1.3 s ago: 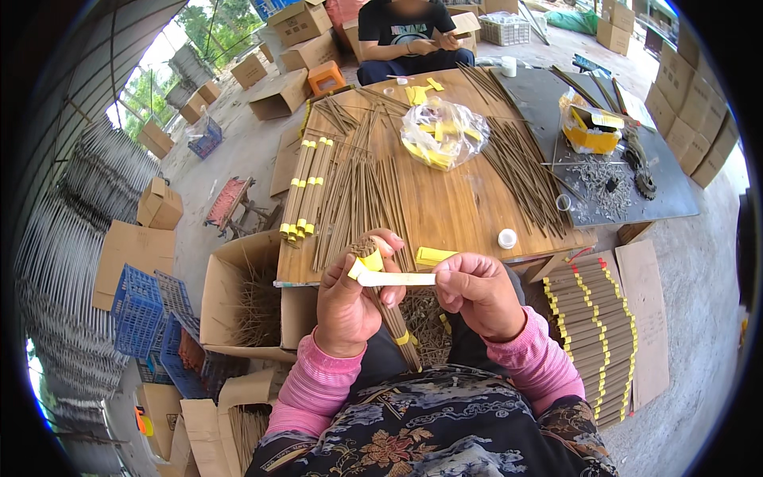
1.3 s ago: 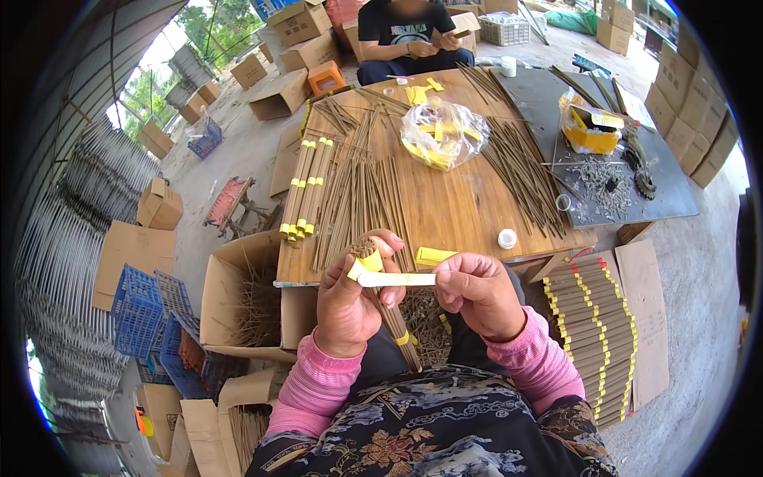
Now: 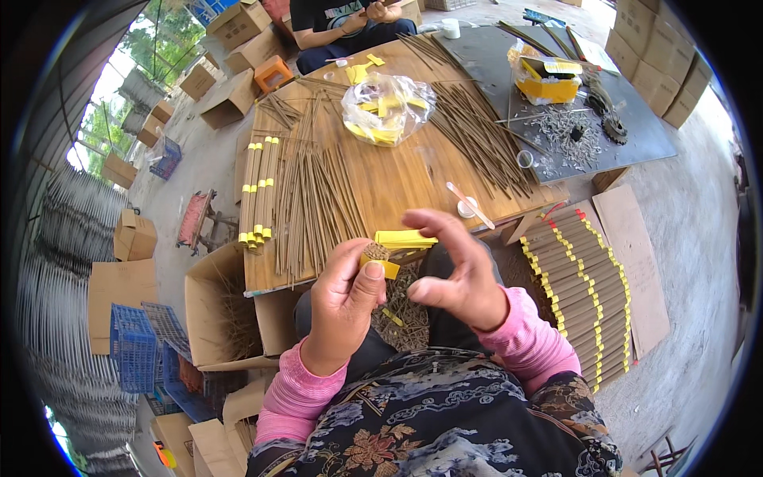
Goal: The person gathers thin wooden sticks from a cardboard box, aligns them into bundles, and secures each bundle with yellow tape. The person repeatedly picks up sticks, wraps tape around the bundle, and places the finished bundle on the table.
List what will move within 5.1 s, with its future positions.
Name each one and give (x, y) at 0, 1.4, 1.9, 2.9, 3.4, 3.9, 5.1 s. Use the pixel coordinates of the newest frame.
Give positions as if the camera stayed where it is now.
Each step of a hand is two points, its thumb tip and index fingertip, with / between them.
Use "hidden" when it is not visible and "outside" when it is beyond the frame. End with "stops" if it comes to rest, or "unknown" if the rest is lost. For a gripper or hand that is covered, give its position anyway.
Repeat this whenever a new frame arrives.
stick bundle with yellow bands: (374, 265) (356, 332) (340, 334) (302, 244) (605, 252) (585, 373) hidden
left hand: (375, 268)/(382, 250) (337, 297)/(381, 290) (310, 286)/(366, 276) (180, 157)/(224, 128) (385, 148)/(376, 115) (376, 174)/(368, 153) (219, 334)/(214, 326)
right hand: (406, 297)/(415, 218) (376, 314)/(346, 276) (370, 286)/(339, 241) (375, 323)/(372, 302) (564, 296)/(567, 274) (572, 373)/(571, 378) (501, 239)/(521, 201)

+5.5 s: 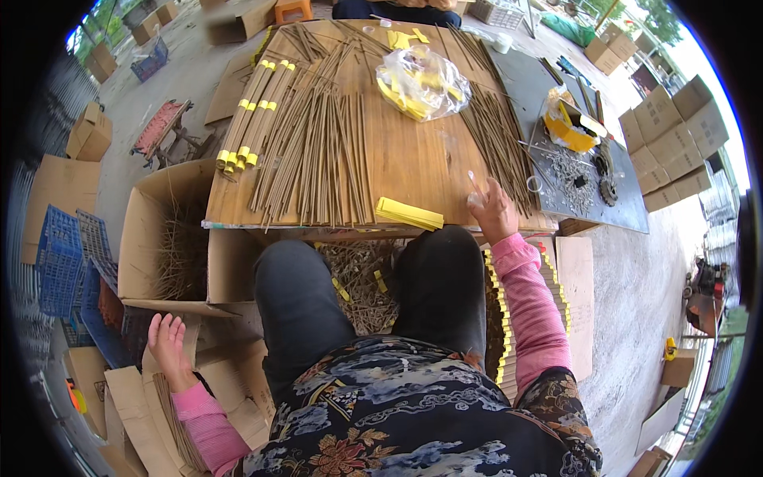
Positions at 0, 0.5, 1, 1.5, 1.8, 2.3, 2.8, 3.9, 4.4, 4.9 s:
stack of yellow paper strips: (410, 215) (401, 210) (418, 180) (423, 175) (412, 176) (410, 185) (417, 184) (436, 190) stops
bunch of loose thin wooden sticks: hidden hidden hidden hidden hidden hidden (237, 417) (153, 445) (109, 268) (234, 110)
left hand: (163, 321)/(159, 314) (173, 324)/(169, 319) (172, 333)/(170, 328) (193, 412)/(195, 410) (235, 425)/(232, 423) (245, 424)/(240, 420) (248, 422)/(239, 415) (160, 440)/(154, 436) (58, 220)/(60, 219) (254, 87)/(246, 73)
right hand: (471, 205)/(490, 180) (407, 224)/(407, 197) (420, 192)/(425, 180) (417, 182)/(415, 170) (405, 184)/(402, 175) (395, 207)/(392, 199) (400, 217)/(397, 208) (392, 238)/(389, 230) (362, 239)/(356, 222) (338, 172)/(341, 164)

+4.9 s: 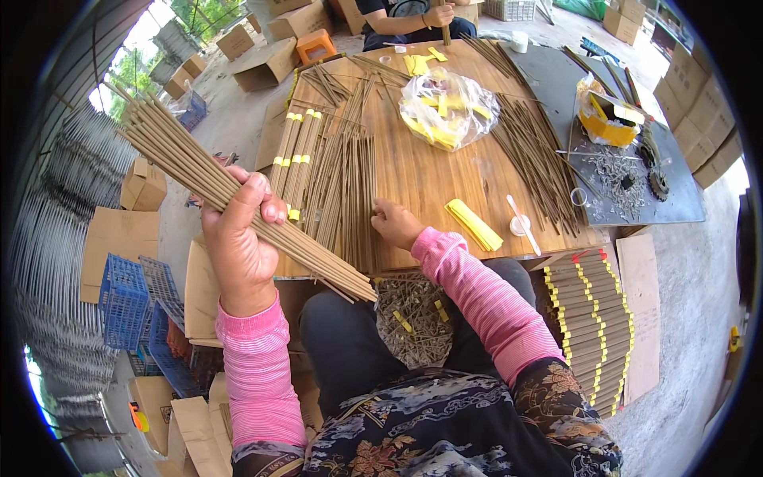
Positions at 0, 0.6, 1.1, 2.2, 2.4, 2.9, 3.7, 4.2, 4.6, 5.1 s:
bunch of loose thin wooden sticks: (244, 205) (351, 166) (347, 175) (302, 238) (293, 239) (295, 232) (302, 221) (257, 275) (259, 267) (272, 335)
single thin wooden stick: hidden hidden hidden (369, 240) (367, 222) (356, 217) hidden hidden hidden hidden
left hand: (256, 180)/(245, 169) (391, 162)/(374, 149) (362, 142)/(351, 134) (213, 167)/(224, 182) (203, 173)/(216, 187) (206, 167)/(218, 187) (234, 144)/(236, 165) (160, 235)/(167, 251) (169, 286)/(177, 294) (201, 282)/(209, 295)
right hand: (379, 217)/(382, 206) (386, 228)/(391, 185) (386, 229)/(387, 209) (400, 235)/(404, 245) (397, 226)/(394, 226) (395, 214)/(396, 210) (392, 300)/(367, 256) (375, 314)/(371, 307) (313, 309)/(302, 296) (309, 384)/(312, 361)

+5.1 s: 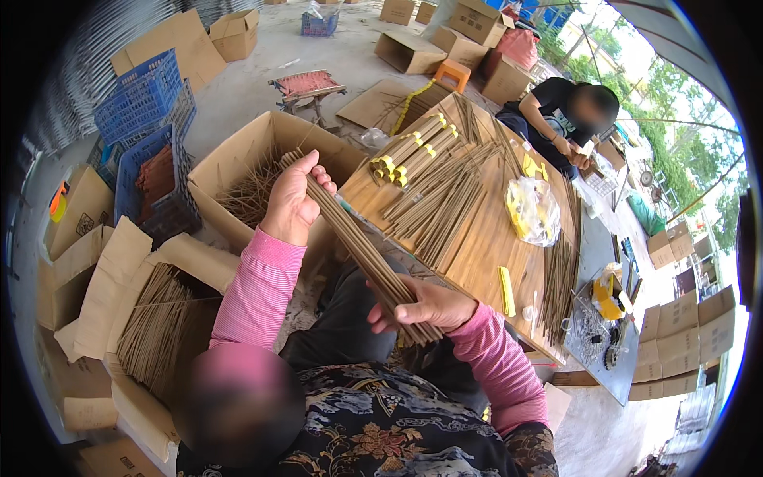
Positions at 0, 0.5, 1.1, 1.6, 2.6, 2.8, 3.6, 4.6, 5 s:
bunch of loose thin wooden sticks: (361, 248) (356, 223) (350, 220) (353, 218) (364, 216) (364, 212) (363, 222) stops
single thin wooden stick: hidden hidden hidden hidden (267, 110) (282, 138) hidden hidden hidden
left hand: (315, 150)/(309, 165) (290, 163)/(316, 166) (324, 181)/(301, 156) (333, 190)/(331, 176) (182, 127)/(185, 127) (250, 152)/(232, 148) (354, 228)/(354, 190) (346, 215)/(349, 194) (340, 219)/(344, 203)
right hand: (399, 311)/(372, 296) (387, 297)/(378, 282) (373, 300)/(370, 281) (376, 300)/(375, 281) (386, 297)/(390, 286) (382, 293)/(385, 279) (386, 294)/(379, 282) (392, 287)/(379, 280) (391, 286)/(378, 276)

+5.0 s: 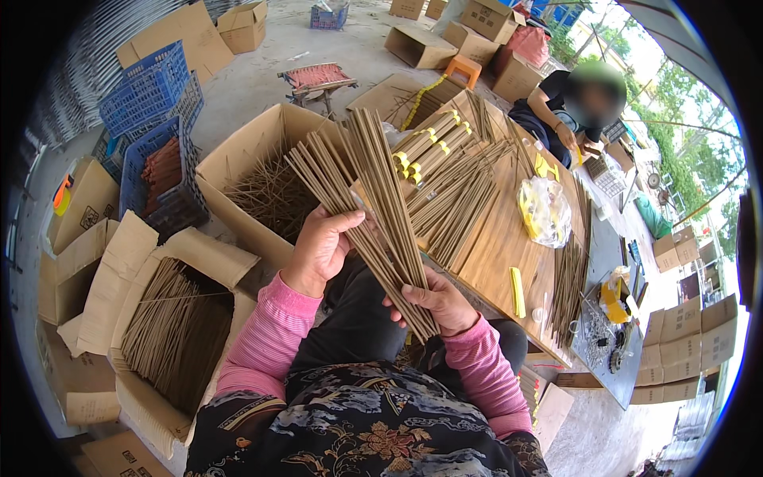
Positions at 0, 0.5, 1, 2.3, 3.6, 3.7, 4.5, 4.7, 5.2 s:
bunch of loose thin wooden sticks: (376, 224) (377, 227) (375, 234) (372, 242) (391, 253) (397, 250) (546, 181) (534, 198) (524, 215)
left hand: (356, 217)/(360, 202) (348, 223)/(366, 195) (350, 202)/(362, 196) (354, 205)/(366, 197) (388, 207)/(397, 196) (402, 203)/(407, 193) (559, 188)/(555, 183) (569, 225)/(565, 218) (554, 243)/(555, 215)
right hand: (407, 288)/(393, 277) (405, 293)/(391, 275) (402, 297)/(387, 276) (406, 285)/(389, 279) (415, 302)/(390, 301) (420, 304)/(396, 301) (513, 276)/(524, 247) (496, 260)/(521, 228) (493, 254)/(506, 241)

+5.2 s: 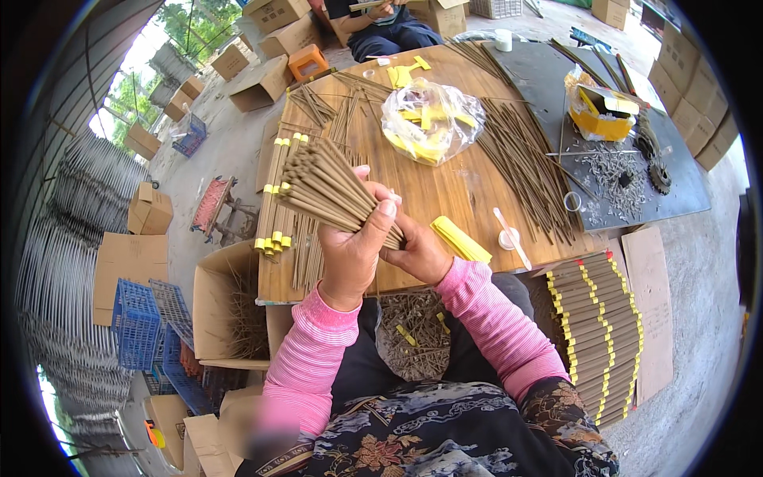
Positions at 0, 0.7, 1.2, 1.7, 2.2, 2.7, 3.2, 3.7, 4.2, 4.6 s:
bunch of loose thin wooden sticks: (346, 203) (322, 211) (313, 260) (303, 252) (318, 251) (323, 251) (318, 251) (334, 238) (301, 272) (302, 270)
left hand: (386, 206)/(359, 173) (306, 188)/(318, 176) (301, 235)/(308, 235) (303, 253)/(302, 231) (284, 245)/(269, 228) (295, 241)/(302, 246) (281, 246)/(288, 252) (209, 300)/(213, 300) (273, 238)/(294, 227) (282, 248)/(293, 219)
right hand: (377, 253)/(380, 224) (365, 291)/(369, 285) (357, 324)/(365, 326) (355, 320)/(358, 310) (356, 324)/(366, 321) (381, 311)/(395, 300) (385, 314)/(397, 302) (370, 318)/(378, 314) (340, 330)/(347, 329) (344, 308)/(338, 319)

